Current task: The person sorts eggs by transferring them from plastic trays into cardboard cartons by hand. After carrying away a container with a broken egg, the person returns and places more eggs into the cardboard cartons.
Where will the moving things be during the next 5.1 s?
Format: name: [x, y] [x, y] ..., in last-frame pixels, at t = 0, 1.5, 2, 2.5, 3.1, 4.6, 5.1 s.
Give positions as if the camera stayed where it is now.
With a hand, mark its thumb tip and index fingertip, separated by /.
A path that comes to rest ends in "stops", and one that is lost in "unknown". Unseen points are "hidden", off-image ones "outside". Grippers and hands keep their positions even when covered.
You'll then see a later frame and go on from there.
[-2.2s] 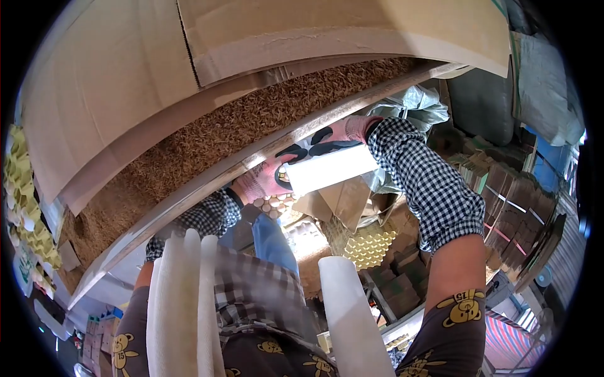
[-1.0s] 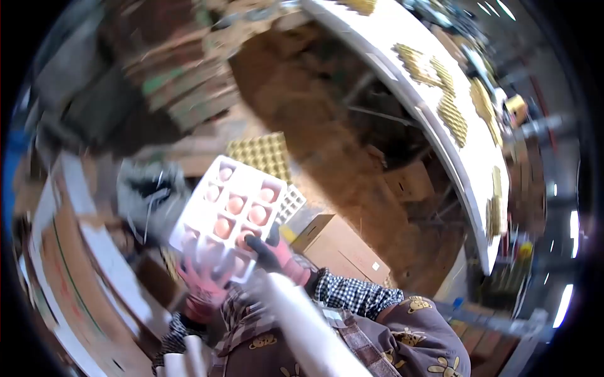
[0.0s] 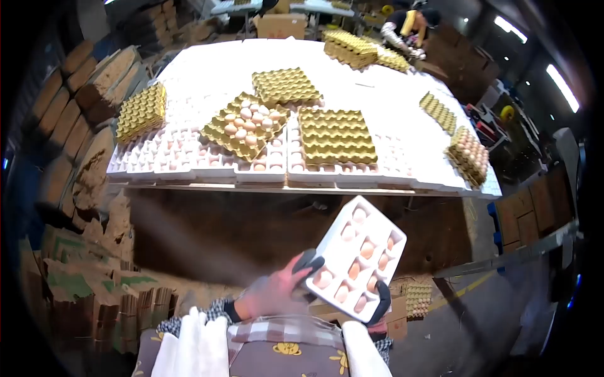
white foam tray of eggs: [358, 257] [362, 98] [357, 95] stops
empty yellow cardboard egg tray: [337, 137] [336, 132] [299, 59] [264, 61] [133, 112] hidden [175, 339]
empty yellow cardboard egg tray: [285, 86] [285, 86] [277, 76] [268, 66] [136, 113] hidden hidden
stack of empty yellow egg trays: [142, 112] [142, 112] [142, 112] [142, 112] [147, 115] hidden [183, 329]
left hand: [305, 303]/[312, 267] [375, 146]/[354, 131] [301, 81]/[308, 74] [261, 76]/[263, 68] [128, 135]/[130, 126] [120, 149]/[125, 142] [230, 352]/[220, 352]
right hand: [368, 284]/[364, 264] [369, 103]/[370, 92] [376, 117]/[376, 104] [360, 139]/[363, 128] [371, 150]/[378, 136] [360, 133]/[372, 126] [361, 138]/[371, 131]

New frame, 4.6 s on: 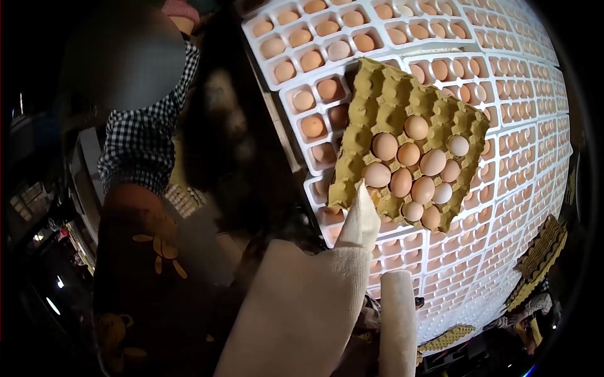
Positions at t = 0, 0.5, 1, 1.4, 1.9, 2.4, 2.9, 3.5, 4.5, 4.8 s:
empty yellow cardboard egg tray: hidden [129, 186] [169, 169] [184, 160] [184, 160] hidden hidden hidden hidden hidden
stack of empty yellow egg trays: hidden [138, 190] [173, 171] [181, 165] [181, 165] hidden hidden hidden hidden hidden
empty yellow cardboard egg tray: [446, 337] [446, 337] [446, 337] [446, 337] [446, 337] [446, 337] [446, 337] [458, 345] [423, 305] [423, 305]
stacked yellow trays of eggs: [395, 360] [395, 360] [395, 360] [395, 360] [395, 360] [395, 360] [395, 360] [394, 357] [397, 366] [411, 356]
left hand: outside [150, 239]/[147, 226] [181, 173]/[182, 165] [202, 165]/[206, 157] [216, 183]/[225, 178] [339, 307]/[343, 302] [421, 351]/[431, 347] [433, 347]/[438, 350] [412, 366]/[414, 362] [414, 355]/[416, 349]
right hand: [422, 291]/[429, 302] [420, 286]/[428, 295] [383, 319]/[394, 321] [304, 307]/[314, 306] [291, 312]/[295, 307] [328, 335]/[329, 331] [346, 373]/[350, 368] [377, 364]/[380, 360] [389, 369]/[394, 365] [410, 361]/[413, 356]

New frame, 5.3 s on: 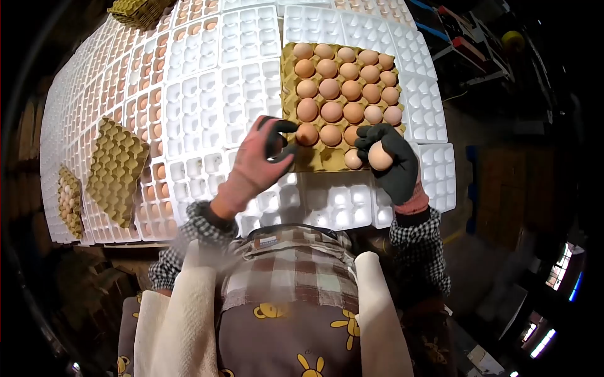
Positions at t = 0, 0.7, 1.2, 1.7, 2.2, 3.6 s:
handful of brown eggs: [279, 144] [292, 101] [170, 133] [179, 129] [179, 129] hidden
handful of brown eggs: [379, 156] [336, 104] [206, 123] [204, 130] [204, 130] hidden
handful of brown eggs: hidden hidden hidden hidden [270, 61] [167, 101]
handful of brown eggs: hidden hidden hidden hidden [347, 62] [181, 88]
left hand: [293, 153]/[291, 124] [281, 113]/[272, 89] [180, 147]/[173, 127] [178, 147]/[171, 131] [290, 73]/[287, 56] [175, 111]/[171, 98]
right hand: [369, 145]/[359, 135] [341, 121]/[336, 93] [192, 135]/[192, 117] [267, 108]/[270, 74] [332, 74]/[332, 61] [184, 107]/[183, 90]

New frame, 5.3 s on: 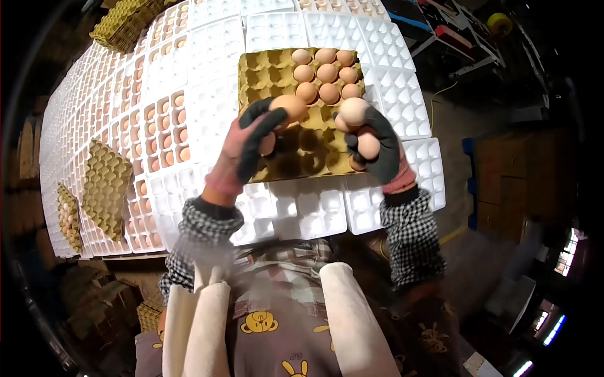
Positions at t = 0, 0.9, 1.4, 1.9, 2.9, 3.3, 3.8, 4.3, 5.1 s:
handful of brown eggs: [280, 120] [161, 193] hidden hidden [165, 191] [165, 191] [165, 191] hidden hidden
handful of brown eggs: [357, 125] [182, 188] hidden hidden [188, 192] [188, 192] [188, 192] hidden hidden
handful of brown eggs: hidden hidden [305, 77] [279, 79] [245, 141] [173, 226] [176, 228] hidden hidden
handful of brown eggs: hidden hidden [326, 72] [331, 65] [326, 130] [200, 226] [194, 227] hidden hidden
handful of brown eggs: hidden hidden hidden hidden hidden [332, 146] [332, 146] [360, 146] [392, 90]
left hand: [279, 126]/[279, 110] [170, 208]/[155, 192] [189, 164]/[187, 149] [299, 85]/[291, 55] [244, 158]/[243, 122] [180, 241]/[168, 223] [185, 247]/[171, 229] [209, 194]/[208, 179] [347, 97]/[341, 72]
right hand: [366, 116]/[346, 106] [174, 207]/[169, 188] [335, 110]/[326, 84] [334, 87]/[328, 60] [351, 111]/[311, 109] [200, 241]/[197, 218] [196, 245]/[184, 225] [356, 161]/[378, 143] [386, 86]/[385, 68]

